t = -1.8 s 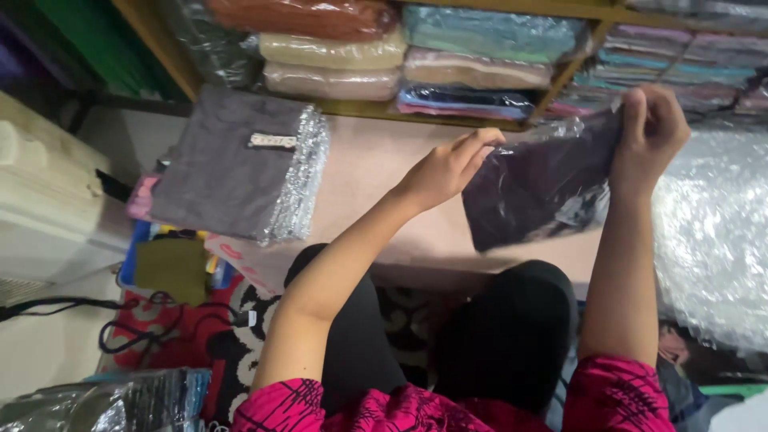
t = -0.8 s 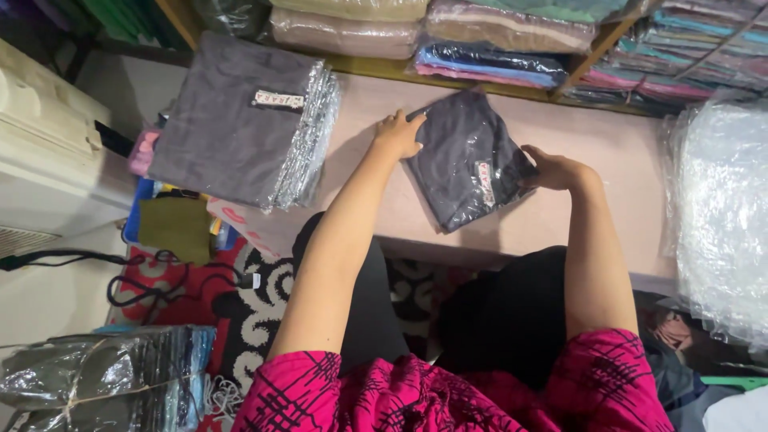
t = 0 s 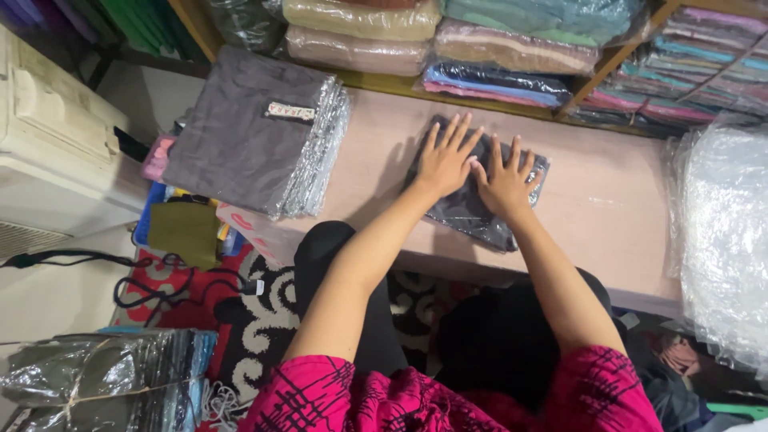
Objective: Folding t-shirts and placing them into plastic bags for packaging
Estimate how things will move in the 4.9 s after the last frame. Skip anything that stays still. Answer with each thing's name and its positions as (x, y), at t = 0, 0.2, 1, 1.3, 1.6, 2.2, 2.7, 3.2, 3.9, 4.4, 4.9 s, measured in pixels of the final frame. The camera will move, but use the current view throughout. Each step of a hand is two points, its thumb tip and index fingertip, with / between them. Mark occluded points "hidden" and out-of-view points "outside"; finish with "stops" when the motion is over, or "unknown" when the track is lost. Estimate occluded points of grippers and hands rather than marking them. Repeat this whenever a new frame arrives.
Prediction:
dark gray folded t-shirt in clear plastic bag: (478, 182) (475, 184) (468, 177) (470, 174) (473, 178) (472, 183) (468, 185) (474, 178) (481, 182) (496, 172) (491, 179)
left hand: (472, 159)/(481, 128) (469, 171)/(485, 141) (462, 175)/(473, 148) (462, 171)/(474, 150) (451, 153)/(463, 124) (433, 155)/(433, 128) (463, 189)/(475, 155) (474, 179)/(484, 143) (456, 132)/(426, 114) (451, 136)/(446, 102) (456, 159)/(446, 144)
right hand: (474, 165)/(495, 140) (468, 174)/(488, 146) (461, 177)/(475, 152) (461, 178)/(475, 152) (481, 182)/(493, 153) (451, 201)/(462, 174) (467, 184)/(485, 160) (480, 186)/(492, 156) (529, 163)/(543, 152) (569, 154)/(581, 133) (534, 163)/(557, 135)

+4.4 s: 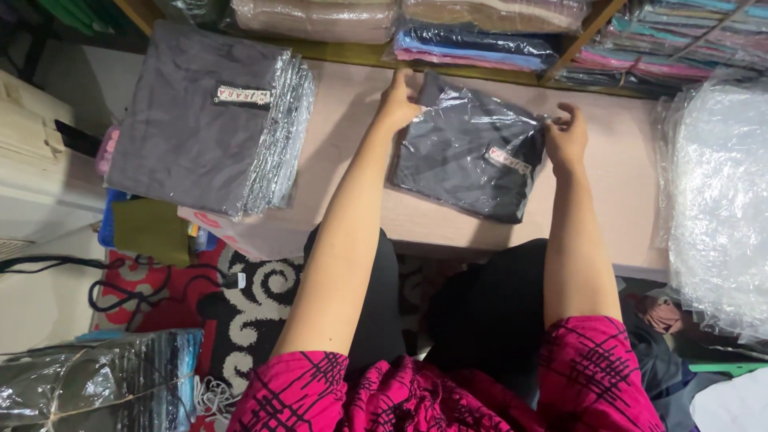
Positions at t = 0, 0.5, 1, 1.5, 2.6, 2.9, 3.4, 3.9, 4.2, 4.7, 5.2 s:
dark gray folded t-shirt in clear plastic bag: (469, 148) (466, 154) (447, 150) (472, 123) (477, 137) (478, 132) (476, 133) (481, 134) (474, 140) (467, 137) (468, 137)
left hand: (420, 111)/(411, 73) (428, 136)/(416, 120) (459, 119)/(487, 96) (450, 98)/(476, 71) (456, 127)/(454, 91) (461, 135)/(465, 106) (441, 107)/(438, 80) (430, 115)/(419, 96) (420, 121)/(414, 100) (416, 121)/(411, 100) (445, 118)/(444, 87)
right hand: (545, 124)/(557, 100) (510, 135)/(532, 103) (500, 151)/(494, 116) (509, 133)/(514, 110) (482, 118)/(504, 90) (475, 125)/(491, 97) (501, 129)/(535, 89) (515, 138)/(539, 114) (510, 148)/(528, 118) (498, 139)/(521, 107) (473, 121)/(494, 86)

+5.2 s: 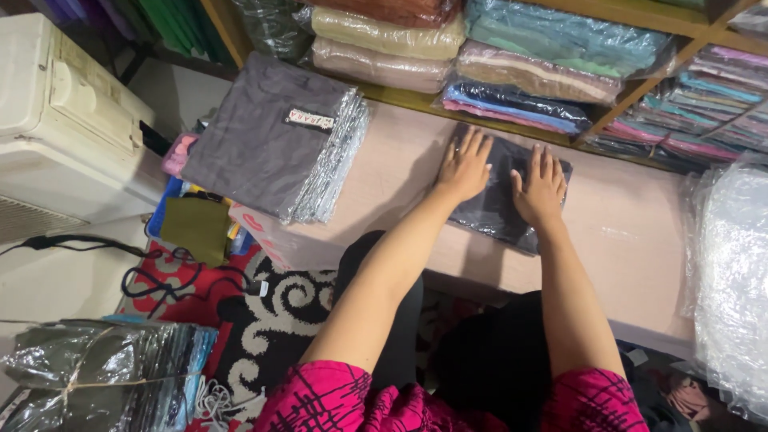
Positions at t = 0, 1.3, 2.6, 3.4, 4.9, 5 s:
dark gray folded t-shirt in clear plastic bag: (505, 187) (509, 180) (500, 177) (536, 190) (535, 204) (530, 206)
left hand: (485, 167)/(488, 140) (463, 158)/(456, 134) (449, 169)/(439, 144) (465, 169)/(466, 153) (489, 215)/(483, 182) (480, 229)/(498, 192)
right hand: (512, 174)/(535, 145) (550, 193)/(584, 169) (541, 207)/(563, 177) (538, 195)/(557, 161) (495, 242)/(495, 224) (474, 255)/(482, 232)

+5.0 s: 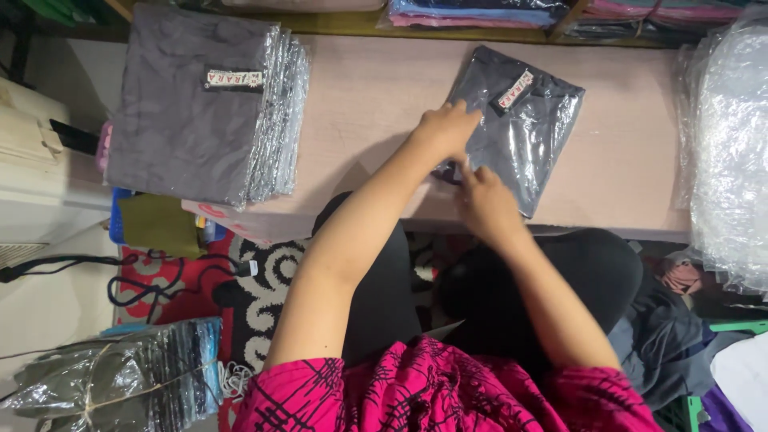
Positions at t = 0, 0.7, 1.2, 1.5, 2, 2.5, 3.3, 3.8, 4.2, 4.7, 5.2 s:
dark gray folded t-shirt in clear plastic bag: (510, 127) (516, 132) (517, 136) (510, 132) (515, 135) (508, 138) (494, 134) (489, 136) (490, 138) (494, 132) (493, 130)
left hand: (460, 163)/(473, 117) (469, 137)/(469, 129) (439, 114)/(431, 102) (430, 108)/(427, 88) (441, 115)/(435, 99) (439, 110)/(431, 98) (489, 105)/(491, 67) (484, 117)/(492, 82) (460, 77)/(444, 62) (471, 49)/(462, 45) (480, 68)/(466, 53)
right hand: (457, 195)/(462, 167) (518, 160)/(527, 147) (465, 164)/(476, 139) (469, 151)/(466, 126) (473, 133)/(479, 97) (449, 155)/(448, 119) (513, 112)/(530, 80) (493, 113)/(503, 81) (549, 88)/(561, 82) (556, 72)/(561, 72) (572, 68)/(565, 65)

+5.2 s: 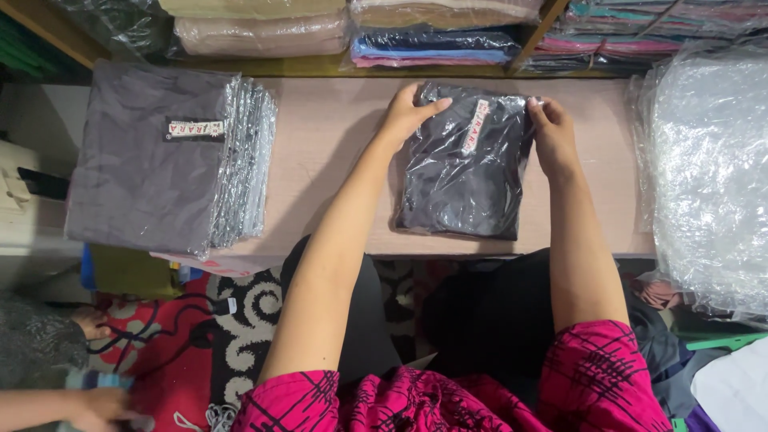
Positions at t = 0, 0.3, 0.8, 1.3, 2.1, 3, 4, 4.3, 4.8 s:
dark gray folded t-shirt in clear plastic bag: (464, 162) (464, 161) (480, 147) (451, 157) (442, 161) (435, 163) (435, 174) (438, 171) (443, 124)
left hand: (446, 104)/(432, 90) (447, 104)/(440, 83) (446, 94)/(446, 84) (403, 75)/(405, 56) (439, 138)/(441, 103) (435, 161)/(436, 128) (399, 149)/(402, 144) (384, 167)/(378, 162) (397, 148)/(383, 125)
right hand: (533, 101)/(527, 97) (515, 118)/(530, 100) (544, 120)/(551, 96) (524, 101)/(543, 67) (443, 133)/(448, 104) (438, 160)/(444, 130) (447, 171)/(464, 133) (485, 179)/(503, 189) (463, 148)/(460, 119)

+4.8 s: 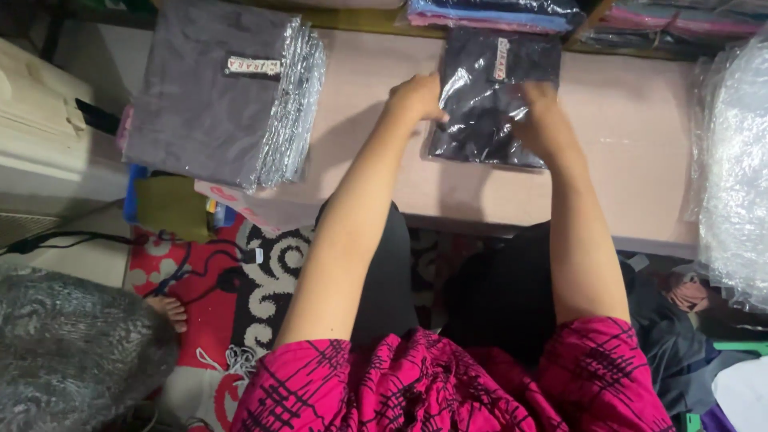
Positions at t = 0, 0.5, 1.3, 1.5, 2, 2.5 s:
left hand: (442, 119)/(431, 93) (439, 147)/(438, 128) (441, 144)/(445, 135) (441, 148)/(445, 142) (443, 117)/(434, 111) (472, 95)/(452, 90)
right hand: (514, 124)/(517, 92) (464, 159)/(461, 145) (468, 153)/(473, 146) (469, 162)/(477, 155) (539, 113)/(568, 99) (523, 98)/(530, 94)

